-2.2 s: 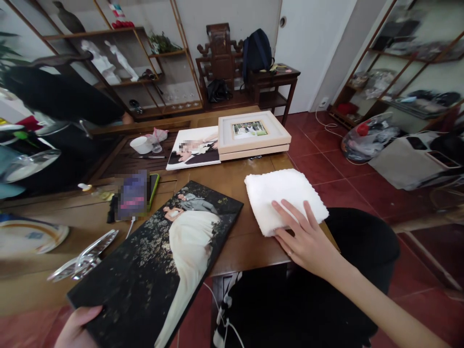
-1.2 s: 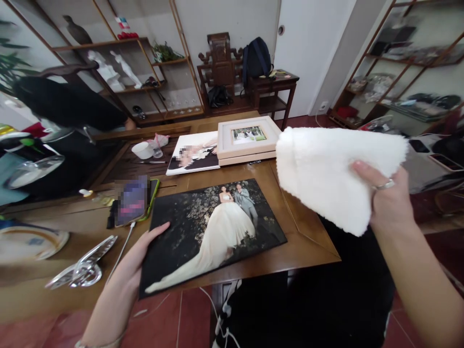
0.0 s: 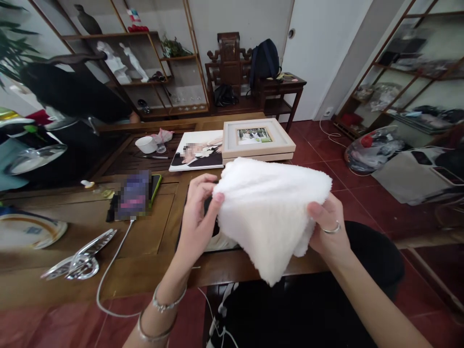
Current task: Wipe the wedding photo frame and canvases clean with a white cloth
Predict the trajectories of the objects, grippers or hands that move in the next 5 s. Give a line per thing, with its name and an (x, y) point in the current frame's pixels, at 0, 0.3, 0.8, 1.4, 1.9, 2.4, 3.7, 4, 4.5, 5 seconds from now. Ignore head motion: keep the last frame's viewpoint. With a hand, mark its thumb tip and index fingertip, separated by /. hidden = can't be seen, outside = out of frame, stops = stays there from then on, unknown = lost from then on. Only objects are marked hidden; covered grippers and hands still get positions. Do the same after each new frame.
white cloth: (271, 211) (274, 207) (261, 209) (273, 200) (280, 181) (274, 176) (275, 177) (272, 177) (268, 178) (266, 176)
left hand: (225, 194)/(226, 197) (243, 196)/(238, 195) (220, 186)/(222, 202) (232, 188)/(227, 182) (211, 197)/(208, 185) (206, 200)/(206, 187) (209, 205)/(211, 186) (206, 209)/(207, 188) (204, 210)/(205, 189) (207, 203)/(207, 188)
right hand: (310, 197)/(295, 191) (284, 208)/(287, 195) (269, 218)/(278, 192) (285, 202)/(293, 176) (287, 201)/(269, 203) (277, 190)/(267, 185) (270, 197)/(257, 190) (269, 198)/(257, 191) (265, 196)/(255, 193) (262, 194)/(251, 190)

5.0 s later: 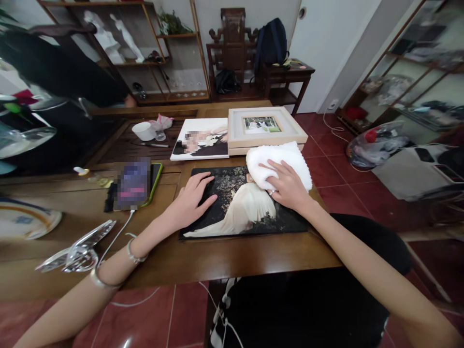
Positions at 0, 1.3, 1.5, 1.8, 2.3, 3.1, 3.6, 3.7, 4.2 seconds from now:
white cloth: (279, 167) (290, 193) (284, 171) (283, 176) (282, 214) (279, 188) (286, 216) (286, 196) (284, 169)
right hand: (274, 187)/(262, 182) (289, 218)/(281, 220) (278, 192)/(268, 188) (278, 201)/(268, 198) (282, 247)/(272, 250) (276, 215)/(271, 217) (285, 247)/(282, 254) (282, 222)/(279, 226) (275, 185)/(274, 186)

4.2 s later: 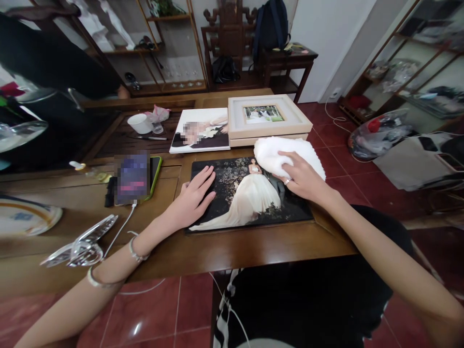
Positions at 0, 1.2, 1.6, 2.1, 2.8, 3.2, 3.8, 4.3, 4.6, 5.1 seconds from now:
white cloth: (289, 159) (278, 157) (290, 218) (278, 175) (274, 211) (265, 196) (269, 159) (259, 210) (255, 180) (257, 163)
right hand: (280, 176)/(279, 177) (266, 170)/(262, 169) (285, 253)/(276, 256) (270, 197)/(262, 195) (270, 245)/(260, 245) (260, 225)/(247, 220) (258, 177)/(250, 172) (256, 248)/(246, 246) (250, 207)/(239, 204) (244, 185)/(234, 180)

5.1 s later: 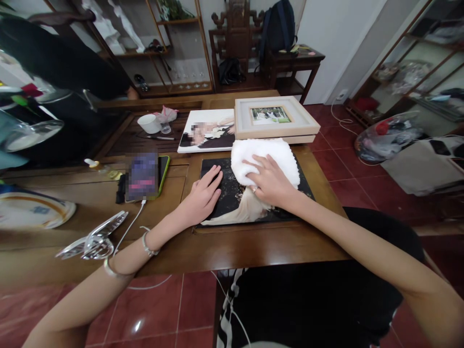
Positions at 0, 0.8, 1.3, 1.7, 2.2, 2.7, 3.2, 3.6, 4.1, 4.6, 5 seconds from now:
white cloth: (265, 163) (263, 185) (261, 160) (262, 194) (271, 181) (272, 164) (244, 201) (279, 185) (235, 160) (265, 158) (292, 156)
right hand: (252, 185)/(242, 180) (254, 212)/(242, 208) (249, 178)/(239, 171) (252, 228)/(246, 226) (264, 206)/(254, 202) (256, 185)/(248, 179) (243, 237)/(232, 236) (275, 211)/(266, 210) (217, 172)/(216, 172) (250, 168)/(252, 170) (281, 165)/(288, 173)

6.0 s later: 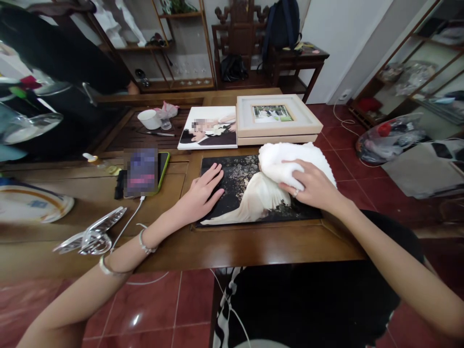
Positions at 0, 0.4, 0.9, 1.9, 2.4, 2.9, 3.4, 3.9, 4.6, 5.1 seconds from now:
white cloth: (297, 167) (294, 158) (309, 218) (296, 169) (305, 223) (293, 163) (293, 183) (292, 217) (284, 157) (284, 216)
right hand: (281, 184)/(288, 186) (279, 170)/(287, 175) (310, 250)/(311, 262) (287, 188)/(285, 191) (301, 254)/(300, 265) (282, 182)/(276, 181) (283, 209)/(277, 211) (288, 249)/(283, 256) (272, 171)/(265, 169) (278, 248)/(274, 254)

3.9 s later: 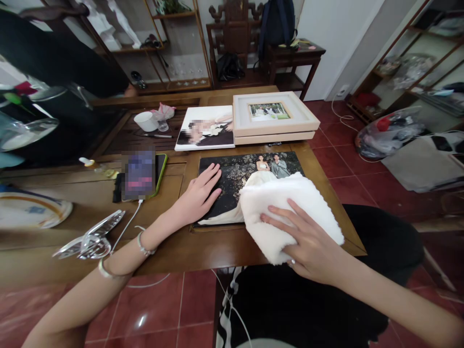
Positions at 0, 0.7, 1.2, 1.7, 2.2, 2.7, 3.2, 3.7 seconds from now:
white cloth: (289, 216) (281, 155) (282, 214) (274, 165) (271, 156) (274, 215) (266, 165) (265, 162)
right hand: (286, 247)/(282, 255) (268, 170)/(262, 168) (277, 247)/(272, 252) (265, 187)/(254, 184) (258, 173)/(251, 170) (262, 248)/(263, 254) (255, 184)/(245, 179) (252, 181)/(242, 176)

